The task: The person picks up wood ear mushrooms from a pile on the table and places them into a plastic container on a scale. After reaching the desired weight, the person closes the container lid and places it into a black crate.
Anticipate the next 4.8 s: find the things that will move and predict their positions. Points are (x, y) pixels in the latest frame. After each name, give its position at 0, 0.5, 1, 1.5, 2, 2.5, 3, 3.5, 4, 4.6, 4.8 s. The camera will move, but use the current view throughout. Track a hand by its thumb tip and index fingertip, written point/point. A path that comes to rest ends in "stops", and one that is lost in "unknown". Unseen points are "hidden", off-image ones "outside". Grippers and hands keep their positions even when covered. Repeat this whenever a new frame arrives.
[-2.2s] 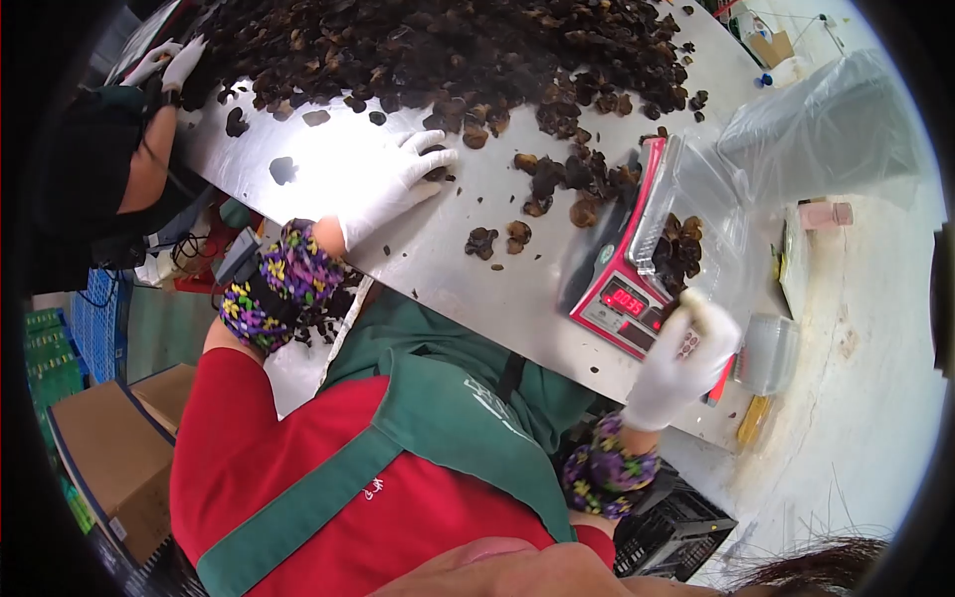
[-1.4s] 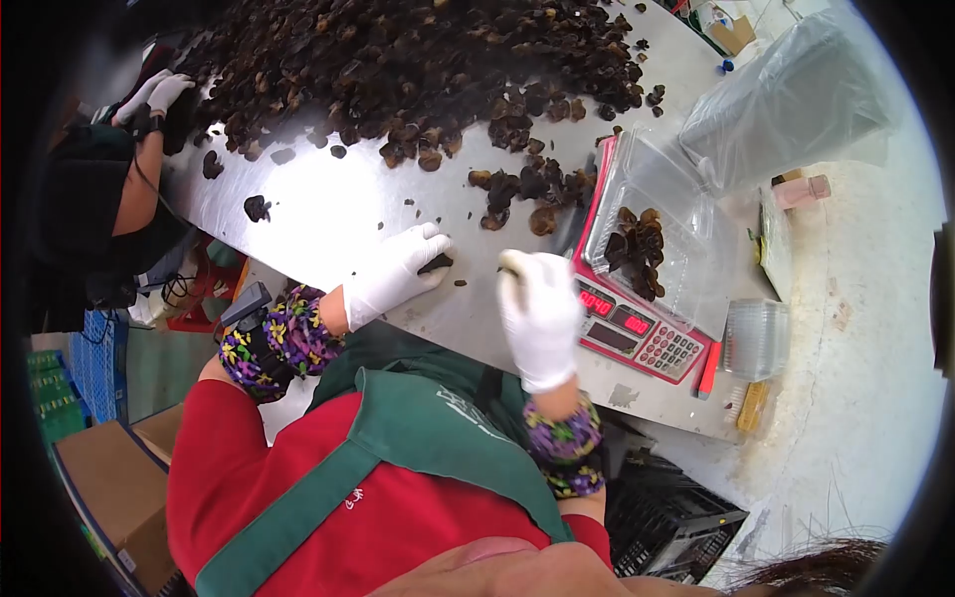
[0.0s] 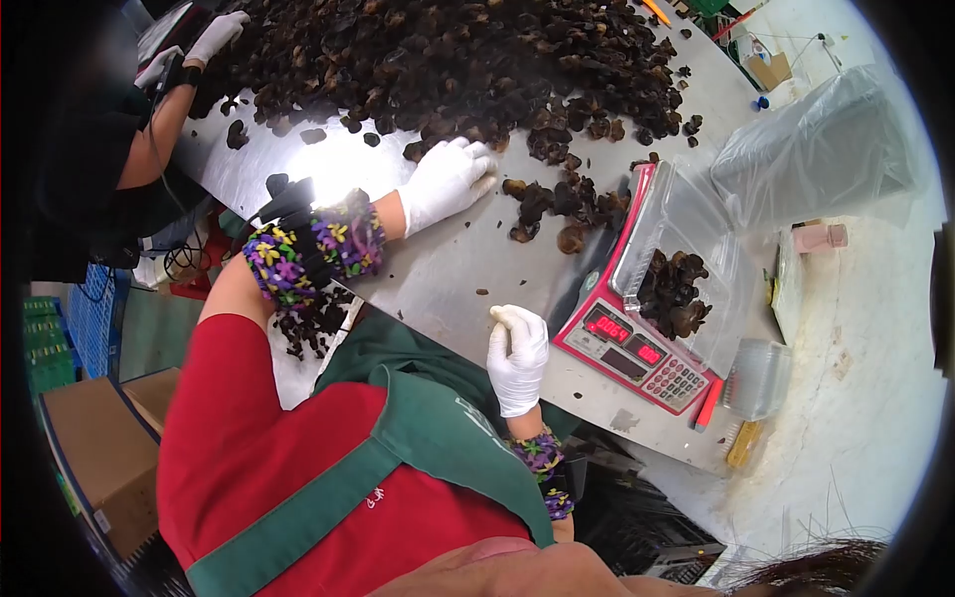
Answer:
handful of wood ear mushrooms: (570, 200) (570, 200) (570, 200) (570, 200) (570, 200) (570, 200) (549, 249) (534, 259) stops
left hand: (491, 182)/(488, 171) (488, 227)/(501, 187) (419, 292)/(434, 214) (441, 332)/(474, 287) (305, 181)/(336, 134) (523, 167)/(565, 135) (547, 272)/(562, 257) (528, 152)/(531, 145) (517, 218)/(540, 201) (527, 194)/(543, 178) (497, 186)/(493, 179)
right hand: (499, 324)/(499, 310) (506, 284)/(510, 254) (494, 302)/(509, 263) (474, 331)/(534, 295) (302, 354)/(280, 303) (413, 316)/(410, 286) (498, 323)/(510, 287) (504, 314)/(524, 272) (513, 315)/(536, 276) stops

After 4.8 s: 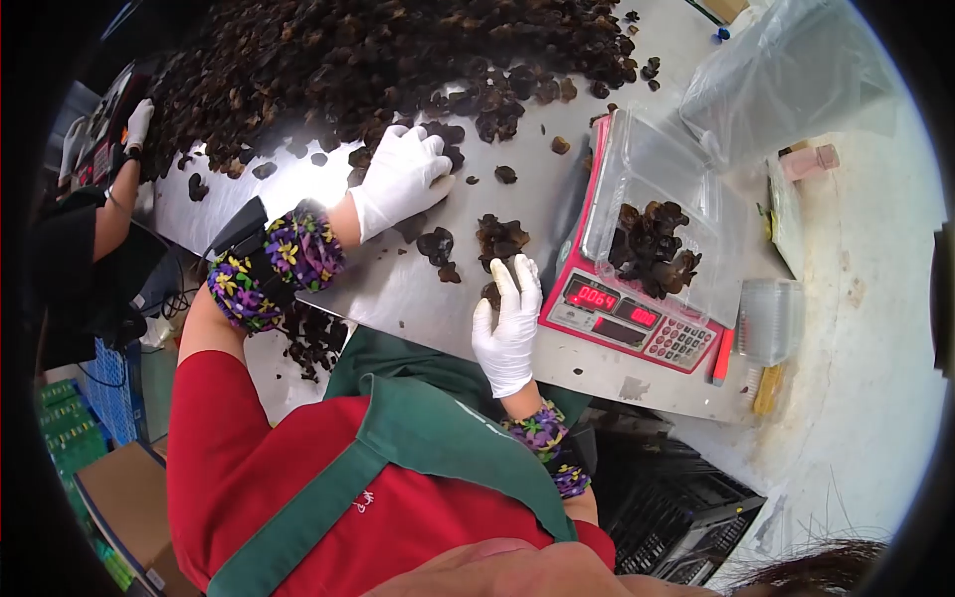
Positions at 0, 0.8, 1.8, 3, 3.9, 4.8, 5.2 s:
handful of wood ear mushrooms: (501, 240) (501, 240) (489, 250) (480, 294) (677, 280) hidden hidden
handful of wood ear mushrooms: hidden hidden (384, 207) (384, 207) (384, 207) (433, 229) (677, 265)
left hand: (447, 175)/(441, 170) (488, 164)/(492, 162) (258, 273)/(256, 270) (486, 240)/(482, 236) (289, 283)/(279, 241) (451, 244)/(458, 227) (678, 273)/(701, 255)
right hand: (488, 302)/(498, 262) (488, 302)/(496, 263) (497, 242)/(494, 227) (470, 311)/(472, 281) (668, 299)/(697, 268) (565, 361)/(568, 348) (616, 382)/(624, 373)

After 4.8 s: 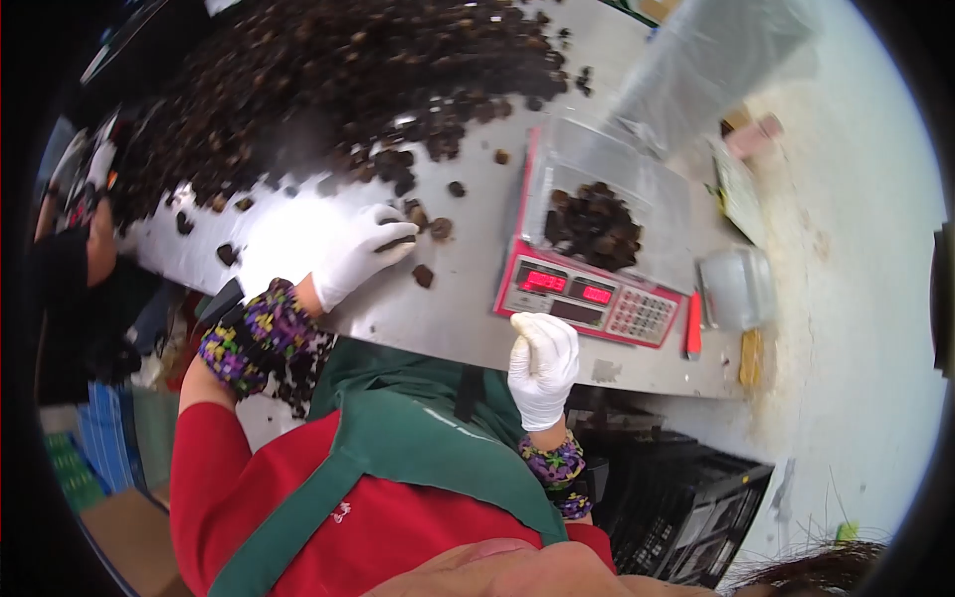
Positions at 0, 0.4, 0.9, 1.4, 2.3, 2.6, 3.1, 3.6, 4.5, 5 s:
handful of wood ear mushrooms: (391, 236) (607, 229) (609, 225) hidden hidden hidden hidden hidden hidden hidden
single brown wood ear mushroom: hidden hidden hidden (657, 222) (586, 276) (601, 280) hidden hidden hidden hidden
handful of wood ear mushrooms: hidden hidden hidden hidden hidden hidden (392, 169) (405, 201) (548, 171) (626, 196)
left hand: (408, 249)/(412, 232) (610, 238)/(629, 217) (571, 224)/(586, 180) (562, 234)/(583, 189) (567, 284)/(582, 268) (559, 289)/(581, 244) (376, 201)/(367, 165) (419, 235)/(421, 184) (570, 174)/(571, 161) (640, 208)/(659, 179)
right hand: (519, 336)/(518, 319) (574, 350)/(577, 337) (674, 272)/(678, 267) (668, 218)/(669, 221) (587, 289)/(606, 271) (611, 287)/(620, 272) (656, 291)/(660, 270) (663, 318)/(666, 302) (663, 325)/(668, 313) (680, 339)/(684, 325)

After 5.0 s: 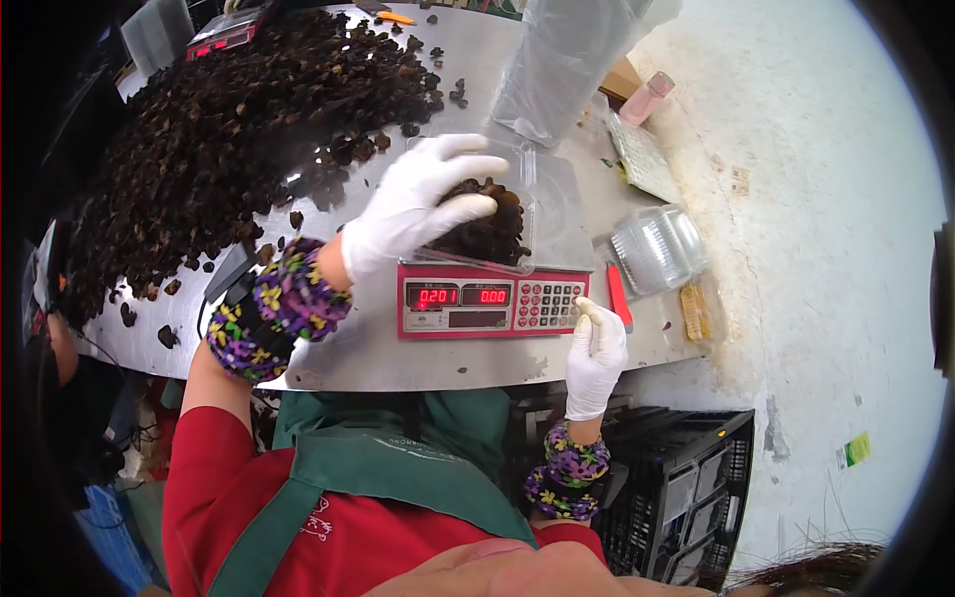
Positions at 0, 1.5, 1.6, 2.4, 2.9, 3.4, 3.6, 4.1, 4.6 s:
clear plastic clamshell container: (477, 206) (477, 206) (477, 206) (477, 206) (469, 220) (470, 233) (488, 239) (722, 517) hidden
single dark wood ear mushroom: hidden (447, 196) (436, 180) (353, 267) hidden hidden hidden hidden hidden
left hand: (483, 201)/(498, 166) (453, 205)/(458, 190) (448, 180)/(446, 176) (376, 223)/(389, 219) (403, 232)/(404, 231) (407, 268)/(402, 256) (426, 293)/(417, 287) (455, 338)/(465, 334) (347, 314)/(358, 314)
right hand: (587, 317)/(585, 302) (563, 260)/(562, 245) (570, 256)/(566, 243) (562, 163)/(543, 162) (527, 261)/(536, 251) (524, 281)/(525, 277) (531, 305)/(550, 274) (721, 544)/(735, 539) (696, 404)/(709, 387)

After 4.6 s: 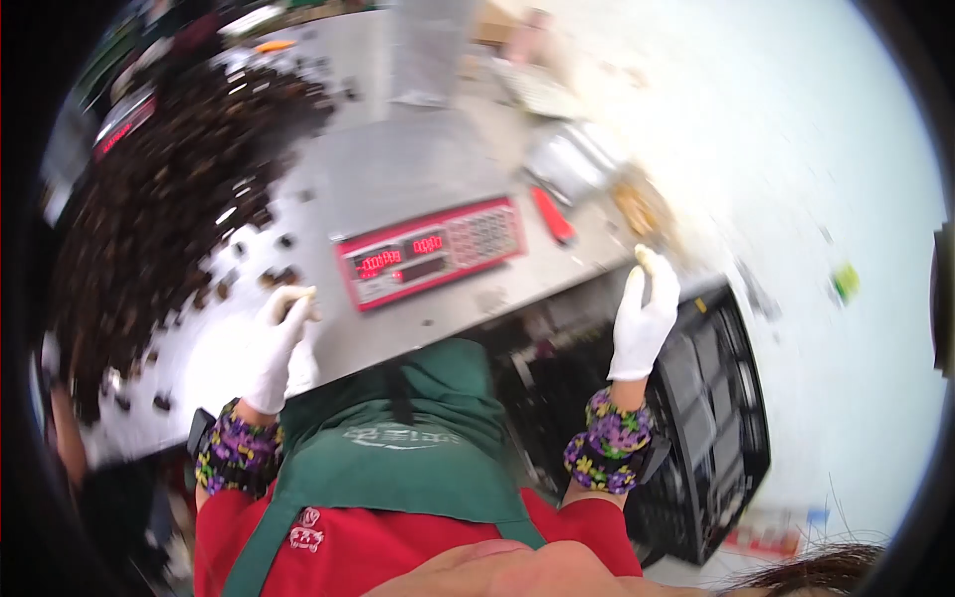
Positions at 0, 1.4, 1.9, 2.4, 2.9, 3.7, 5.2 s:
handful of wood ear mushrooms: hidden (256, 267) (356, 174) (375, 198) stops
handful of wood ear mushrooms: hidden hidden hidden hidden (268, 280) (264, 288) (255, 297)
left hand: (305, 299)/(315, 296) (264, 271)/(254, 256) (364, 182)/(352, 173) (212, 251)/(183, 231) (260, 288)/(252, 266) (265, 306)/(258, 281) (216, 260)/(212, 255)
right hand: (636, 272)/(642, 253) (395, 246)/(383, 223) (399, 238)/(389, 225) (339, 310)/(316, 294) (314, 321)/(295, 306) stops

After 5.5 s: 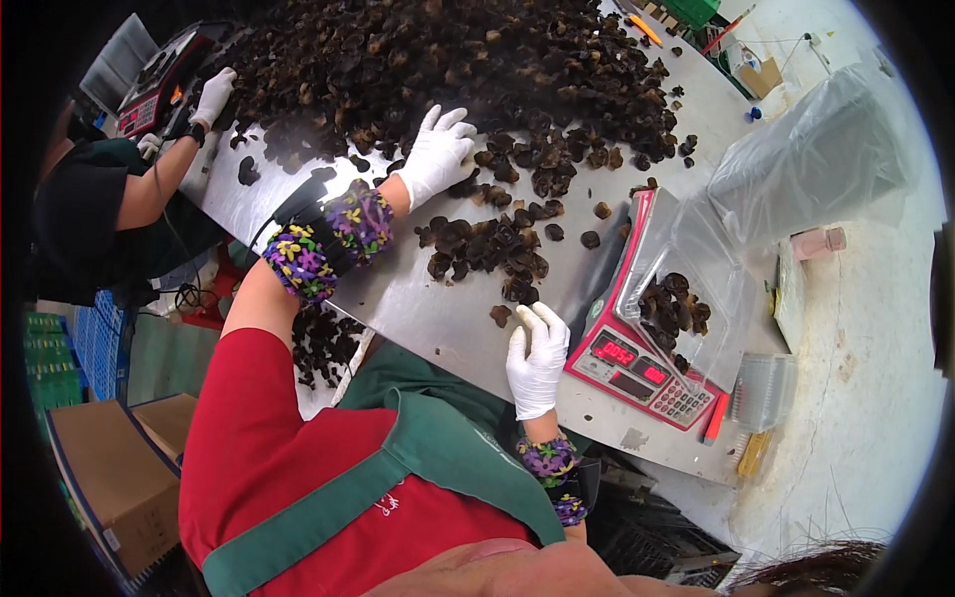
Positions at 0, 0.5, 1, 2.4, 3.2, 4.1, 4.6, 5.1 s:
handful of wood ear mushrooms: (483, 248) (483, 248) (499, 254) (677, 311) hidden hidden hidden hidden
left hand: (464, 162)/(465, 158) (316, 261)/(315, 259) (482, 300)/(513, 230) (618, 238)/(642, 204) (659, 214)/(663, 209) (487, 259)/(494, 243) (509, 292)/(517, 278) (617, 299)/(639, 289)
right hand: (520, 330)/(523, 308) (518, 331)/(521, 310) (515, 343)/(519, 323) (691, 407)/(711, 392) (688, 409)/(706, 396) (696, 435)/(708, 423) (715, 421)/(727, 407) (711, 413)/(722, 401)

